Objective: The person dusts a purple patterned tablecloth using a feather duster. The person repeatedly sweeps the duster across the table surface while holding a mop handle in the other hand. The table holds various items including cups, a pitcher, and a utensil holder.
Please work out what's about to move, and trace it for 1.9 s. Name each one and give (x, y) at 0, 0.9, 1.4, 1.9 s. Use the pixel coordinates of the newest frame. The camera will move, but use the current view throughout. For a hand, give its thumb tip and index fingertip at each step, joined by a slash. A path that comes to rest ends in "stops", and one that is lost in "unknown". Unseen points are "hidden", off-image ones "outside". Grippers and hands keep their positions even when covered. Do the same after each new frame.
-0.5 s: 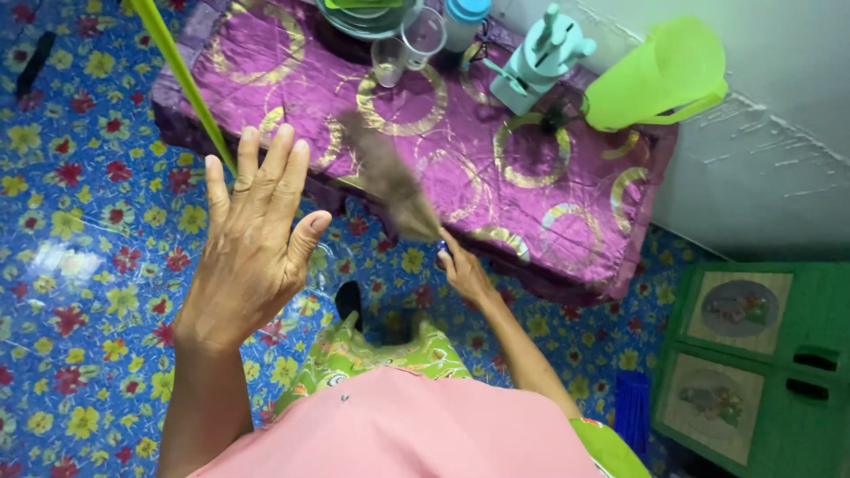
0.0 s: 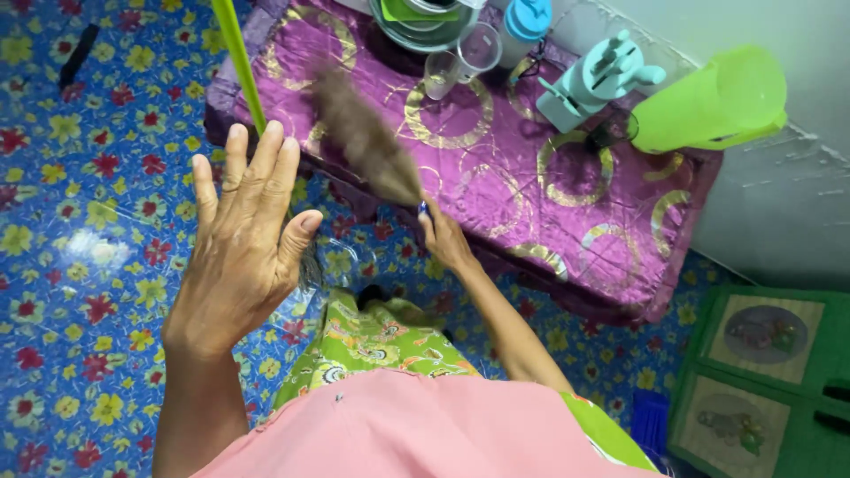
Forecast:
brown feather duster: (369, 141) (520, 216) (607, 219) (667, 214)
left hand: (317, 218)/(293, 143) (467, 241)/(466, 170) (566, 295)/(576, 235) (535, 313)/(536, 259)
right hand: (423, 217)/(422, 190) (537, 299)/(548, 277) (608, 293)/(623, 276) (631, 266)/(643, 259)

